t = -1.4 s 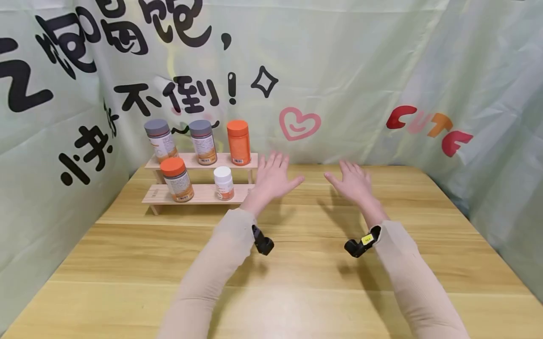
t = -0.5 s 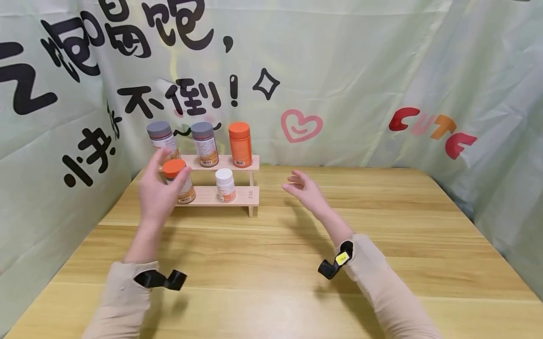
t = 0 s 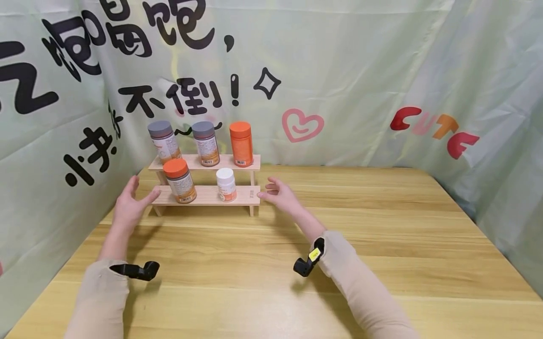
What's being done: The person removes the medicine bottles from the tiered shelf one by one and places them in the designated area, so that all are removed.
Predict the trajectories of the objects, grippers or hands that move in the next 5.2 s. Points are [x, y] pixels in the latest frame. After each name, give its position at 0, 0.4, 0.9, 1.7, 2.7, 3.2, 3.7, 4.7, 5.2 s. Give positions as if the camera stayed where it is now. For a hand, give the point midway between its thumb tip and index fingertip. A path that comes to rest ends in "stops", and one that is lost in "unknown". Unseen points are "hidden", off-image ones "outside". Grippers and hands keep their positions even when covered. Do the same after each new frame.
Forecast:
wooden two-tier shelf: [204, 183] [204, 183] [204, 183] [212, 187] [234, 189] [237, 189] stops
solid orange bottle: [242, 144] [242, 144] [242, 144] [250, 147] [276, 151] [279, 151] stops
gray-lidded bottle: [206, 144] [206, 144] [206, 144] [214, 146] [239, 149] [242, 150] stops
gray-lidded bottle: [165, 142] [165, 142] [165, 142] [172, 144] [196, 146] [200, 146] stops
small white bottle: [227, 185] [227, 185] [227, 185] [234, 188] [259, 192] [262, 192] stops
orange-lidded bottle with white label: [180, 181] [180, 181] [180, 181] [187, 184] [211, 187] [215, 186] stops
left hand: [146, 182] [156, 194] [161, 193] [169, 196] [191, 199] [194, 199] stops
right hand: [267, 187] [260, 194] [258, 195] [266, 200] [290, 204] [293, 204] [295, 205] [292, 145] [286, 149]

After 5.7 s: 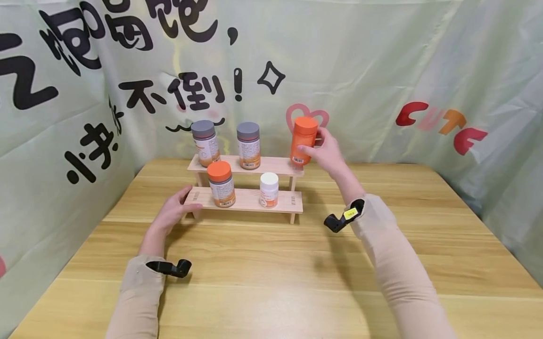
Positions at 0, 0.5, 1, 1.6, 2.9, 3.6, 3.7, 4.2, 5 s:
solid orange bottle: [303, 141] [334, 149] [332, 168] [331, 178] stops
right hand: [309, 138] [341, 146] [340, 166] [339, 176] [342, 143] [293, 133] [286, 134] [262, 139] [255, 144]

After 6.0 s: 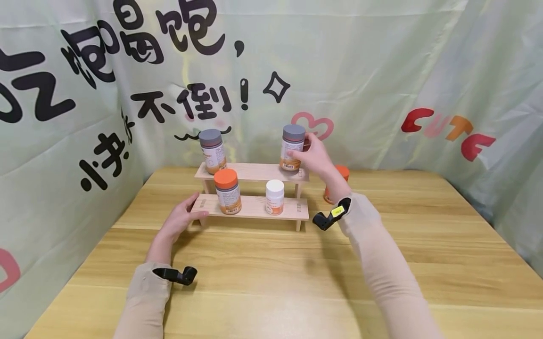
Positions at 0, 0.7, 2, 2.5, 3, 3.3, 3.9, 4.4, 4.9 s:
gray-lidded bottle: [292, 148] [332, 144] [371, 173] [365, 184] stops
right hand: [298, 144] [339, 140] [379, 169] [374, 181] [372, 183] [376, 181] [382, 167] [347, 144] [295, 132]

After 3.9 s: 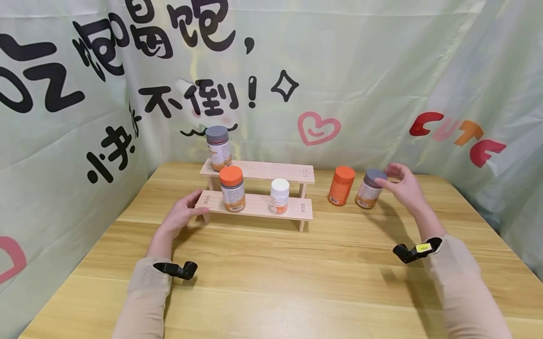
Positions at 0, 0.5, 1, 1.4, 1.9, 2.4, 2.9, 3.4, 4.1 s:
gray-lidded bottle: [219, 148] [219, 148] [219, 148] [219, 148] [219, 148] [219, 148] [220, 149] [222, 151] [249, 139]
right hand: [389, 170] [355, 146] [302, 132] [268, 127] [235, 131] [224, 137] [223, 138] [224, 140] [254, 125]

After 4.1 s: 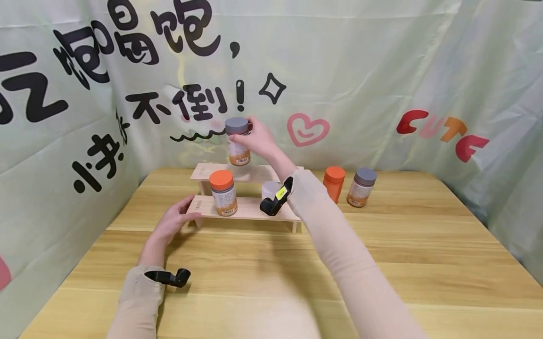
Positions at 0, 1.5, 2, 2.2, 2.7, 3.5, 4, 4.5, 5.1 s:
gray-lidded bottle: [238, 142] [336, 140] [365, 145] [374, 146] [401, 157] [402, 183] [399, 190] stops
right hand: [242, 128] [345, 127] [375, 132] [386, 133] [415, 144] [418, 172] [412, 180] [412, 180] [419, 171]

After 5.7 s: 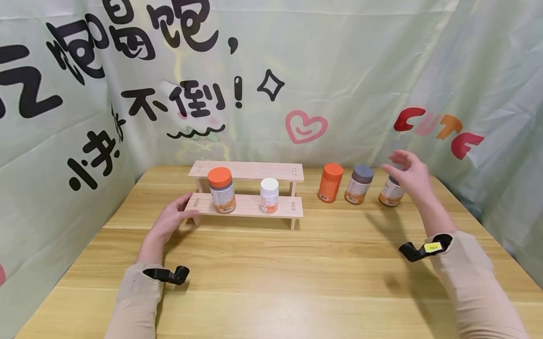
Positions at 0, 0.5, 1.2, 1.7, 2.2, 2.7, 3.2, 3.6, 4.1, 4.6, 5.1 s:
small white bottle: [270, 195] [270, 195] [270, 195] [270, 195] [269, 196] [269, 198] [280, 195] [297, 193] [319, 192] [335, 197] [338, 207]
right hand: [395, 156] [356, 160] [310, 171] [288, 182] [276, 189] [271, 193] [284, 188] [301, 186] [324, 185] [340, 190] [344, 201]

